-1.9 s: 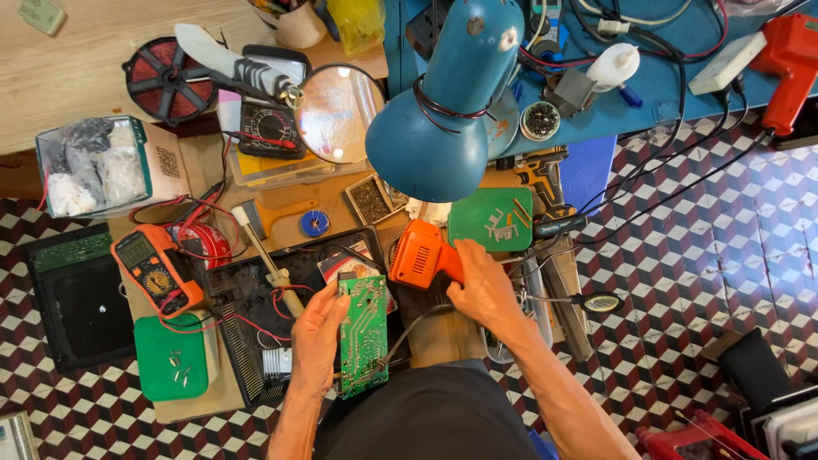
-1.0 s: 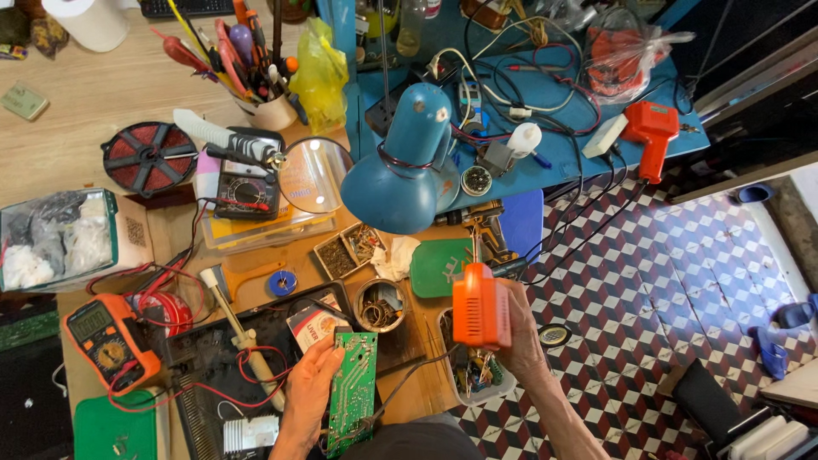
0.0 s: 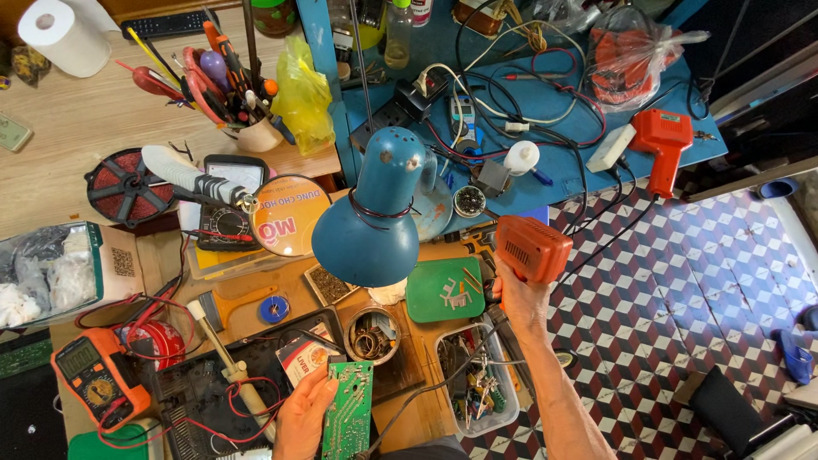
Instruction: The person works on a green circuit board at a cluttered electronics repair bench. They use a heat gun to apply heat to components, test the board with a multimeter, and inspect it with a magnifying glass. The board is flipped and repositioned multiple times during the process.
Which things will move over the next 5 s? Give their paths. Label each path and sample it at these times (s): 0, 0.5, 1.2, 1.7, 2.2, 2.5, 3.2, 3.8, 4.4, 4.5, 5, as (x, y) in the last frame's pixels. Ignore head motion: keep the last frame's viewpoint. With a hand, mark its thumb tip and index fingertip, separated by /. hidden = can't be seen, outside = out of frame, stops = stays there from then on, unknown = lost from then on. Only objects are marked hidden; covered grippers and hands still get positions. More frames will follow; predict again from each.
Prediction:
green circuit board: (348, 411) (349, 411) (349, 413) (346, 421) (350, 432) stops
orange soldering gun: (529, 252) (524, 256) (523, 255) (535, 319) (442, 399) (430, 399) (425, 404) stops
left hand: (330, 384)/(331, 367) (333, 383)/(333, 366) (333, 381)/(334, 364) (337, 380)/(346, 359) (333, 394)/(346, 369) stops
right hand: (497, 257)/(497, 268) (492, 260)/(494, 264) (491, 258)/(491, 270) (492, 324)/(499, 311) (415, 427)/(416, 422) (405, 433)/(403, 417) (400, 434)/(400, 398) (398, 435)/(397, 422) stops

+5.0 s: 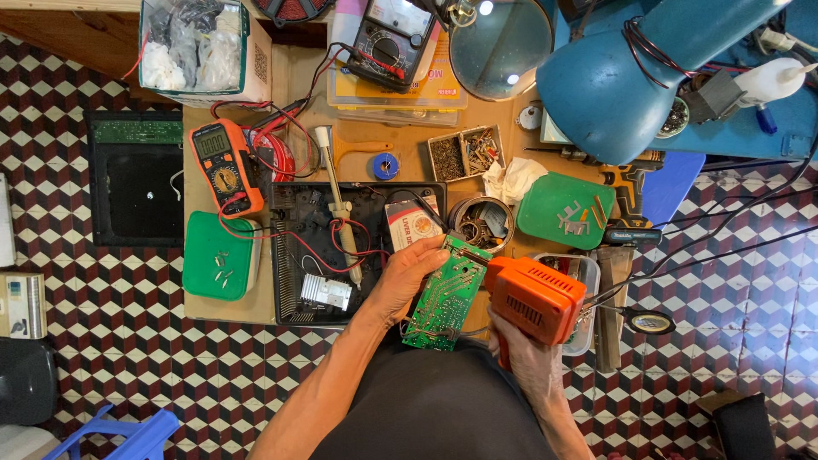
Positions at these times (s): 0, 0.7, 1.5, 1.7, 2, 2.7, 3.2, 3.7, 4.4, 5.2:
green circuit board: (446, 294) (448, 294) (446, 293) (448, 293) (447, 293) (447, 294) (446, 292) (446, 292) (447, 278) (454, 271)
orange soldering gun: (533, 302) (536, 304) (533, 303) (537, 304) (537, 302) (569, 333) (578, 332) (578, 329) (751, 201) (745, 184)
left hand: (443, 254)/(453, 239) (443, 254)/(452, 239) (442, 254)/(450, 239) (442, 254)/(449, 238) (442, 254)/(450, 237) (443, 255)/(453, 238) (441, 253)/(450, 237) (441, 253)/(451, 236) (437, 244)/(445, 235) (445, 237)/(451, 229)
right hand: (496, 317)/(496, 305) (498, 319)/(501, 304) (497, 316)/(506, 289) (498, 315)/(501, 300) (498, 317)/(500, 306) (521, 329)/(514, 316) (545, 322)/(531, 307) (530, 320)/(529, 308) (705, 183)/(702, 187) (705, 166)/(699, 172)

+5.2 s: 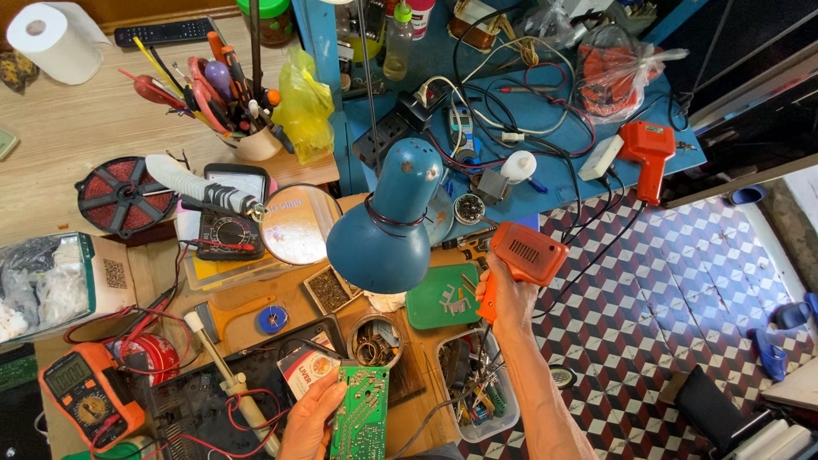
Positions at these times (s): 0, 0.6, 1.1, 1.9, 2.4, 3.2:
green circuit board: (360, 415) (360, 415) (355, 428) (347, 440) stops
orange soldering gun: (521, 258) (531, 272) (473, 372) (486, 343) (506, 332) (496, 319)
left hand: (337, 387)/(345, 372) (337, 386)/(343, 371) (333, 397)/(343, 377) (327, 404)/(337, 379) (328, 401)/(340, 378) (329, 397)/(340, 375)
right hand: (491, 255)/(493, 258) (497, 270)/(499, 272) (433, 394)/(428, 381) (463, 341)/(453, 339) (488, 318)/(478, 321) (469, 308)/(465, 311)

